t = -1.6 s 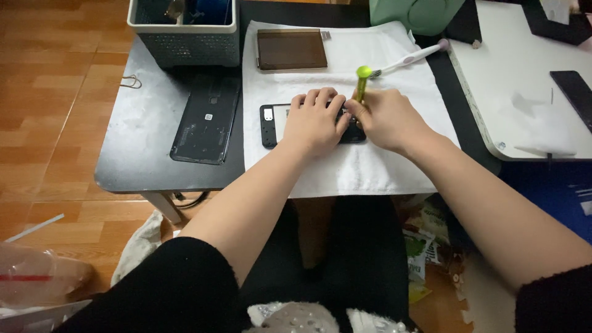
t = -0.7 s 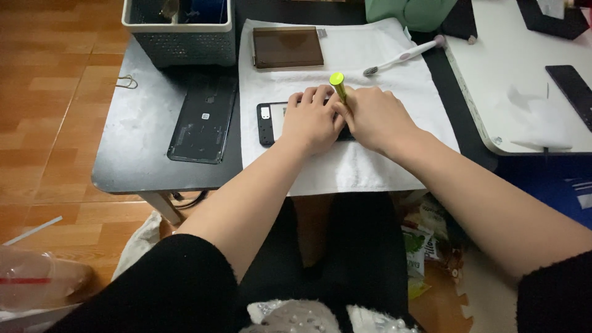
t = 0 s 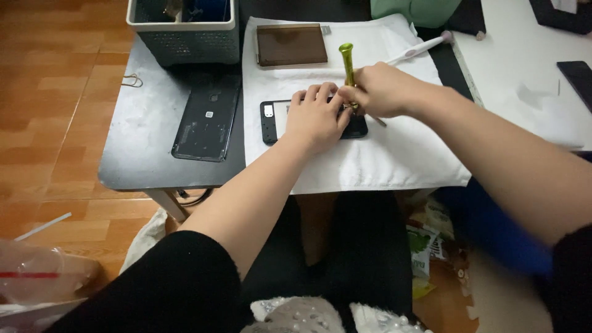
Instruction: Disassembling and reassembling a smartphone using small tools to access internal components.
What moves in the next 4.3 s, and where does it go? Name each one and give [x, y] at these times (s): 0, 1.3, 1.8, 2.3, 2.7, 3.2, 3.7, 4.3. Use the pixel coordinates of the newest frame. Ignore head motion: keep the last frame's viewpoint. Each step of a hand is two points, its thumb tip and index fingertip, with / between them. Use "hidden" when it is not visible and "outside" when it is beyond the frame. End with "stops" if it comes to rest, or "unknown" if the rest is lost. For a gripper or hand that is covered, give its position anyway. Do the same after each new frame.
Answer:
green screwdriver: [350, 76] [397, 95] [406, 96] [411, 97] [431, 99] [425, 92] stops
left hand: [350, 109]/[342, 102] [349, 107]/[344, 99] [350, 106]/[345, 98] [350, 99]/[347, 91] [356, 126]/[355, 112] [356, 126]/[355, 123] [354, 121]/[354, 118] [355, 108]/[345, 116]
right hand: [337, 90]/[358, 101] [372, 98]/[369, 105] [382, 94]/[374, 103] [392, 91]/[379, 102] [425, 85]/[416, 81] [410, 74]/[399, 56] [399, 66]/[399, 62] unknown

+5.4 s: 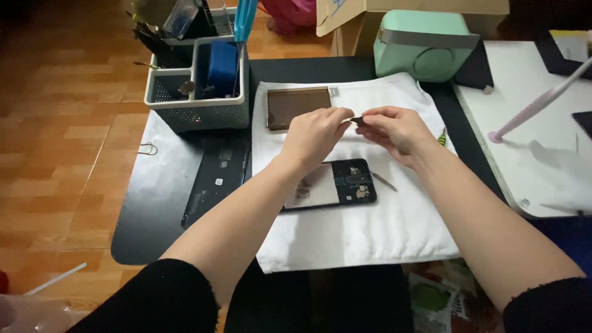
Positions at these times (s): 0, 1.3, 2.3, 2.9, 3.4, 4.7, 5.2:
small black phone component: [358, 120] [353, 95] [346, 93] [341, 87] stops
left hand: [345, 121]/[347, 117] [307, 118]/[310, 109] [305, 118]/[309, 107] [304, 118]/[309, 108] [305, 117]/[310, 107] [317, 180]/[318, 162] [318, 181]/[318, 164]
right hand: [363, 119]/[362, 114] [354, 101]/[363, 96] [355, 97]/[350, 92] [347, 91]/[346, 86] [355, 88]/[350, 80] [366, 190]/[367, 174] [364, 193]/[370, 173]

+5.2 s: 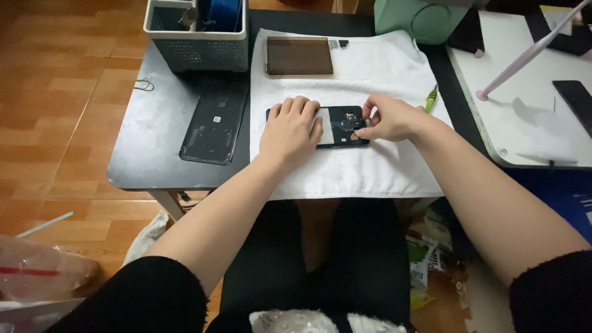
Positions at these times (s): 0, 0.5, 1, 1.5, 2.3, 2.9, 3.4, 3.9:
opened black smartphone: [319, 127] [318, 125] [318, 128] [317, 127] [314, 129] [316, 127] [317, 119] [322, 106]
left hand: [317, 122]/[316, 108] [315, 119]/[317, 102] [321, 118]/[316, 105] [240, 79]/[261, 86] [261, 140]/[261, 131] [276, 120]/[255, 123] [269, 125]/[262, 119] [281, 110]/[277, 106]
right hand: [359, 137]/[365, 119] [359, 136]/[366, 122] [360, 134]/[363, 117] [345, 148]/[343, 119] [322, 149]/[315, 129] [328, 149]/[310, 130] [325, 136]/[314, 121] [329, 103]/[315, 97]

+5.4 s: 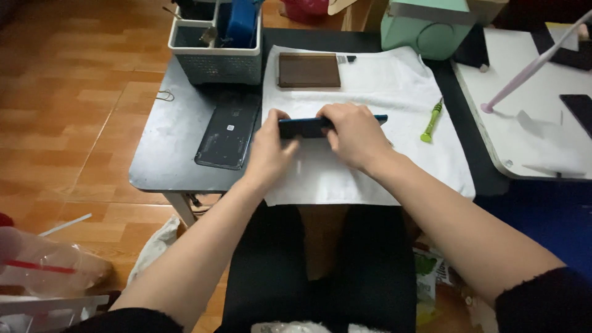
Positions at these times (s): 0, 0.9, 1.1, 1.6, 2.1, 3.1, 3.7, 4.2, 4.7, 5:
opened black smartphone: [330, 126] [332, 127] [331, 125] [358, 132] [363, 130] [344, 142] [341, 132] [318, 133] [315, 140] [315, 143]
SIM card tray: hidden hidden hidden hidden hidden hidden hidden [406, 129] [389, 100] [378, 84]
left hand: [298, 141]/[290, 123] [294, 139]/[291, 130] [295, 134]/[289, 124] [335, 159]/[325, 108] [343, 144]/[348, 124] [353, 160]/[345, 128] [353, 152]/[343, 117] [341, 156]/[332, 114] [342, 151]/[331, 120] [343, 111]/[333, 109]
right hand: [327, 130]/[318, 120] [362, 124]/[365, 115] [366, 120]/[363, 111] [381, 107]/[370, 116] [383, 116]/[381, 119] [376, 152]/[370, 157] [377, 147]/[372, 152] [414, 132]/[410, 137] [396, 102]/[397, 107] [389, 84]/[391, 83]

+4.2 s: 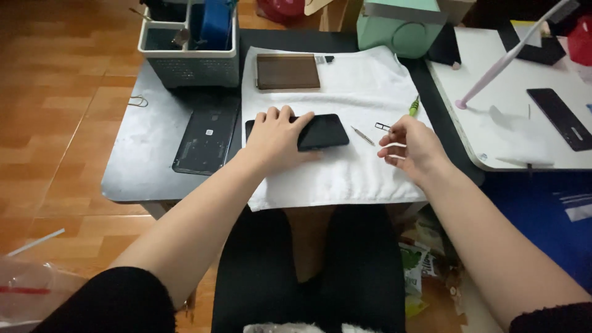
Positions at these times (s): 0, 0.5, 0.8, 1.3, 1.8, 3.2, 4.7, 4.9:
SIM card tray: [382, 127] [365, 99] [354, 83] [347, 69] [343, 63] [335, 54] stops
left hand: [321, 156]/[310, 115] [322, 151]/[309, 120] [321, 111]/[311, 109] [316, 111]/[312, 87] [317, 112]/[311, 89] [312, 106]/[306, 84] [311, 115]/[303, 111] [308, 117]/[301, 115]
right hand: [390, 129]/[387, 134] [373, 100]/[374, 105] [364, 83]/[367, 81] [352, 68]/[347, 61] [354, 82]/[344, 78] [347, 72]/[337, 66] [304, 155]/[311, 115] [306, 160]/[310, 118]

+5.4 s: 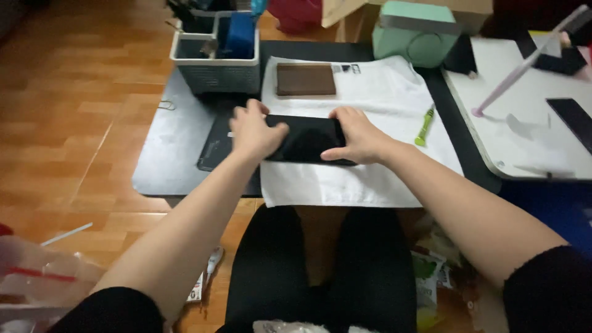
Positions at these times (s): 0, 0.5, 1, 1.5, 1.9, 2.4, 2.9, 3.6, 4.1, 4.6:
opened black smartphone: [308, 140] [326, 118] [328, 128] [332, 129] [333, 128] [333, 129] [336, 129] [328, 118] stops
left hand: [286, 125]/[265, 115] [303, 104]/[287, 99] [300, 115]/[292, 111] [324, 121]/[291, 112] [320, 117]/[293, 112] [297, 113]/[295, 114] [285, 116]/[295, 118] [281, 100]/[291, 107] [271, 105]/[284, 109] [276, 102]/[289, 105]
right hand: [323, 161]/[331, 121] [346, 120]/[353, 107] [342, 121]/[357, 122] [337, 119]/[383, 114] [340, 118]/[380, 123] [351, 117]/[379, 122] [356, 118]/[388, 127] [366, 108]/[370, 113] [371, 114]/[368, 117] [374, 99]/[368, 108]

